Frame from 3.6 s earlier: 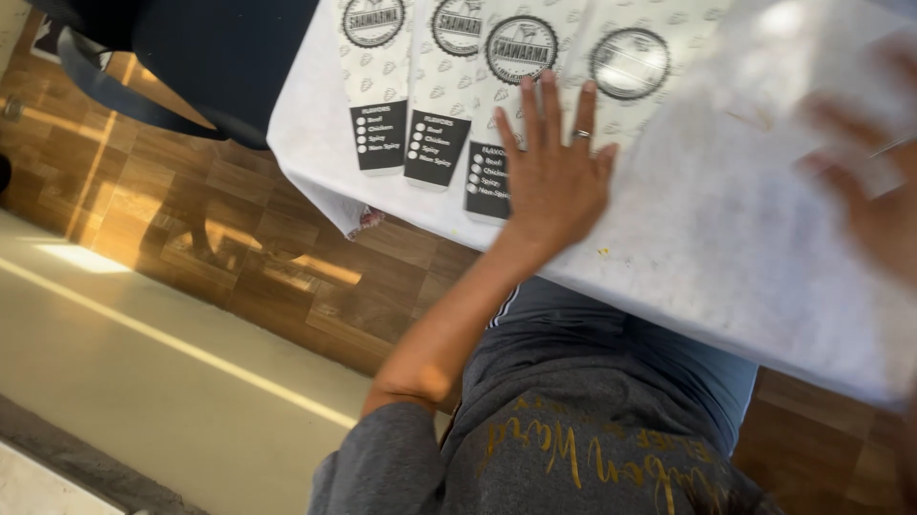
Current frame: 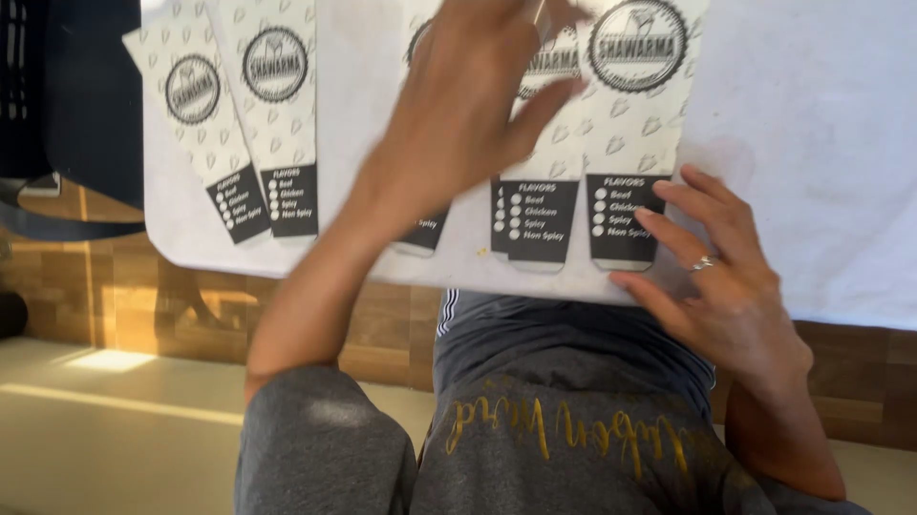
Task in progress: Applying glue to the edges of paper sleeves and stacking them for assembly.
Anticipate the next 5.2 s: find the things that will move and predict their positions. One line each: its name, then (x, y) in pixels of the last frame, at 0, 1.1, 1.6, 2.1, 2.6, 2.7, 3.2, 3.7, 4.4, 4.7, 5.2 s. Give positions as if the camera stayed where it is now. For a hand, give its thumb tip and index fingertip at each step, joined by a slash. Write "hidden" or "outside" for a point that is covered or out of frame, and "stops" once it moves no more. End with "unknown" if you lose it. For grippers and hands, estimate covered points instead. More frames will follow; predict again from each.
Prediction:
shawarma paper sleeve: hidden hidden hidden (538, 89) (538, 89) (538, 89) (538, 89) (538, 89) (538, 89) (538, 89) (625, 117)
shawarma paper sleeve: hidden (544, 96) (544, 96) (584, 100) (684, 112) (675, 115) (694, 122) (690, 124) (710, 108) (708, 109) (724, 116)
shawarma paper sleeve: (635, 86) (692, 121) (687, 123) (732, 117) (812, 121) (812, 121) (812, 121) (812, 121) (821, 114) (816, 120) (816, 120)
right hand: (614, 284)/(635, 221) (680, 286)/(688, 289) (692, 277)/(695, 279) (702, 283)/(705, 260) (667, 299)/(678, 281) (665, 297)/(676, 282) (683, 298)/(686, 290) (683, 276)/(697, 285) (759, 277)/(774, 259) (702, 281)/(708, 264) (706, 275)/(702, 268)

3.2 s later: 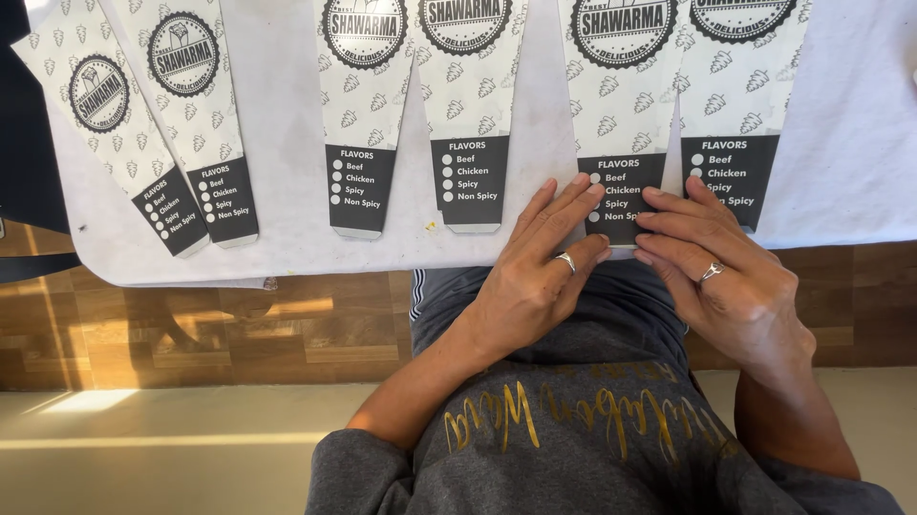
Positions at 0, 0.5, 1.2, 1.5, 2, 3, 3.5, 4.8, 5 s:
shawarma paper sleeve: hidden hidden hidden hidden (464, 50) (464, 50) (458, 52) (465, 89) (466, 84)
shawarma paper sleeve: (466, 54) (466, 54) (466, 54) (466, 54) (556, 72) (569, 71) (559, 58) (569, 61) (569, 61)
shawarma paper sleeve: (623, 67) (621, 70) (641, 52) (638, 54) (656, 59) stops
left hand: (604, 250)/(604, 243) (619, 235)/(611, 221) (602, 228)/(641, 199) (603, 228)/(632, 202) (572, 214)/(565, 179) (560, 232)/(565, 224) (497, 216)/(489, 178) (475, 237)/(466, 224) (456, 237)/(469, 224)
right hand: (637, 251)/(638, 242) (634, 229)/(648, 235) (708, 219)/(719, 199) (653, 231)/(656, 213) (657, 225)/(651, 218) (589, 231)/(597, 239) (592, 226)/(564, 221) (486, 235)/(495, 240) (500, 232)/(499, 242)

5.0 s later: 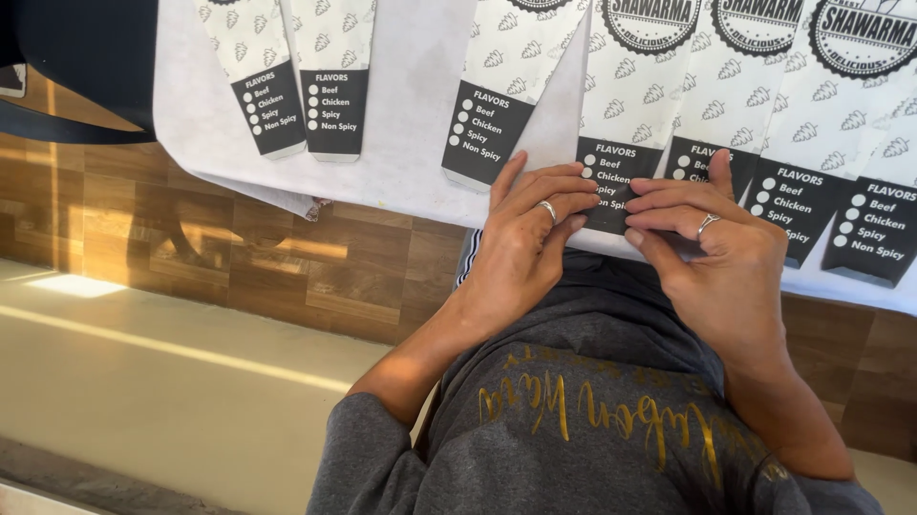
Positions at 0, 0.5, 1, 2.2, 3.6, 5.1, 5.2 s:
shawarma paper sleeve: (241, 21) (241, 21) (241, 21) (241, 21) (241, 21) (367, 46) (365, 46)
shawarma paper sleeve: (332, 17) (332, 17) (332, 17) (352, 25) (458, 44) (479, 33) (479, 33)
shawarma paper sleeve: (524, 24) (550, 40) (551, 46) (558, 43) stops
left hand: (576, 211)/(600, 201) (522, 199)/(552, 160) (517, 228)/(520, 197) (413, 143)/(390, 122) (425, 186)/(420, 182) (351, 194)/(350, 159) (351, 198)/(354, 169)
right hand: (627, 218)/(628, 228) (638, 218)/(609, 211) (534, 226)/(543, 215) (559, 210)/(529, 203) (454, 188)/(461, 198) (372, 195)/(375, 179) (374, 195)/(378, 183)

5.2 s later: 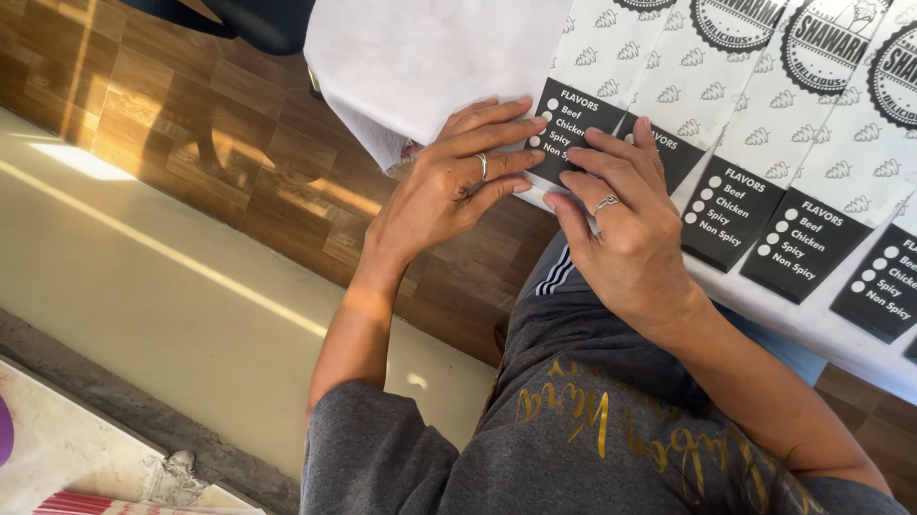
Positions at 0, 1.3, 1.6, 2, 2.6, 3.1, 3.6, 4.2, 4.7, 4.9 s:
shawarma paper sleeve: (622, 29) outside stops
left hand: (533, 186)/(547, 156) (583, 199)/(601, 176) (737, 260)/(775, 267) outside outside outside outside outside outside outside
right hand: (547, 188)/(562, 178) (676, 222)/(690, 204) outside outside outside outside outside outside outside outside

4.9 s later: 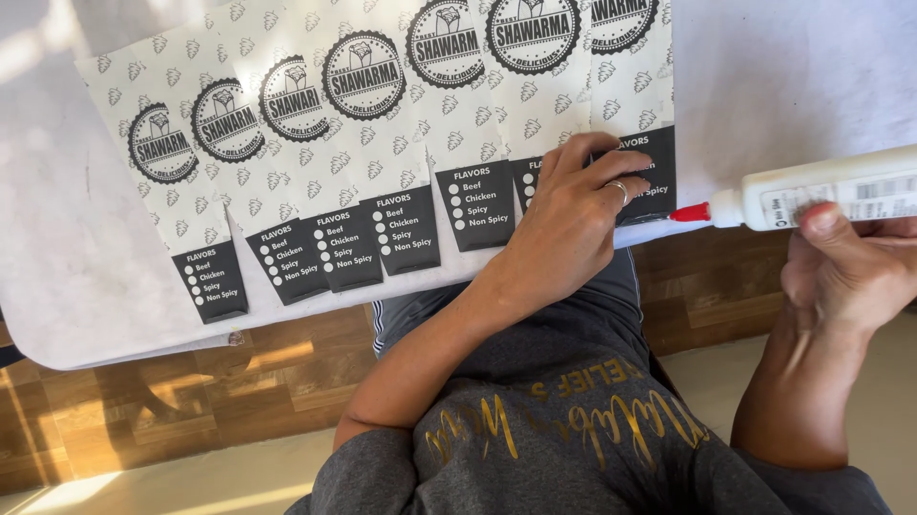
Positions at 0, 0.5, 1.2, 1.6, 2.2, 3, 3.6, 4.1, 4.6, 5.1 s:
white glue bottle with red tip: (824, 193) (707, 191) (729, 196) (642, 202) (641, 198) (628, 198) (615, 197) (507, 215) (487, 218) (477, 224)
left hand: (601, 197)/(643, 179) (558, 245)/(556, 206) (558, 231)/(553, 208) (521, 217)/(556, 200) (478, 246)/(475, 226) (481, 239)/(474, 224) (440, 232)/(474, 216) (408, 281)/(395, 245) (409, 281)/(397, 246) (382, 254)/(398, 244)
right hand: (811, 206)/(871, 144) (686, 218)/(744, 187) (706, 221)/(778, 177) (624, 225)/(673, 189) (627, 223)/(678, 180) (610, 222)/(664, 176) (601, 216)/(648, 172) (502, 240)/(543, 187) (480, 241)/(510, 189) (472, 246)/(509, 199)

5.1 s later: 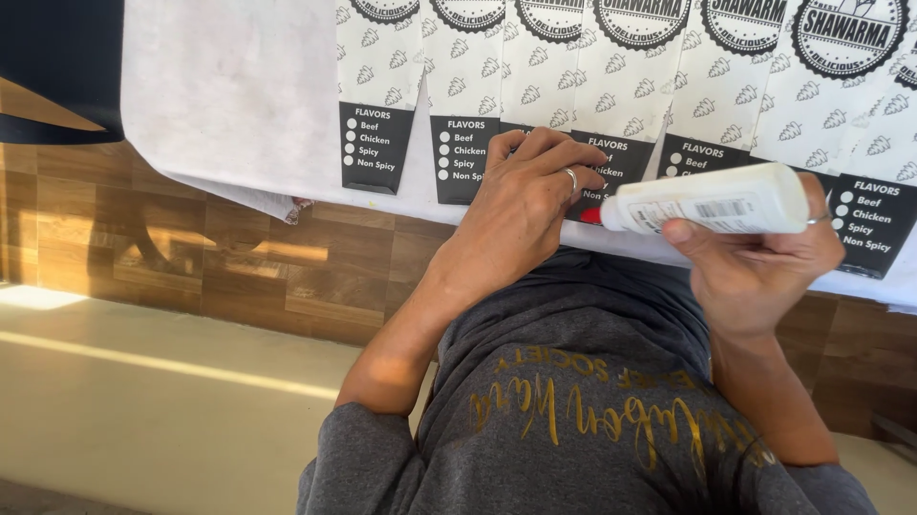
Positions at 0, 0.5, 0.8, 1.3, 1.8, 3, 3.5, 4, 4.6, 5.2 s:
white glue bottle with red tip: (705, 202) (771, 215) (726, 201) (734, 212) (746, 221) (649, 188) (618, 187) (690, 191) (554, 167) (594, 164)
left hand: (574, 191)/(599, 188) (546, 185)/(595, 180) (530, 186)/(534, 183) (571, 208)/(587, 190) (556, 185)/(587, 190) (513, 222)/(524, 189) (496, 197)/(524, 187) (475, 191)/(508, 182) (435, 217)/(454, 172) (450, 200)/(455, 174)
right hand: (672, 221)/(737, 190) (740, 230)/(822, 189) (700, 222)/(775, 180) (705, 224)/(783, 191) (713, 228)/(788, 197) (615, 205)/(664, 168) (587, 203)/(640, 168) (658, 208)/(730, 170) (523, 188)/(572, 150) (561, 185)/(620, 138)

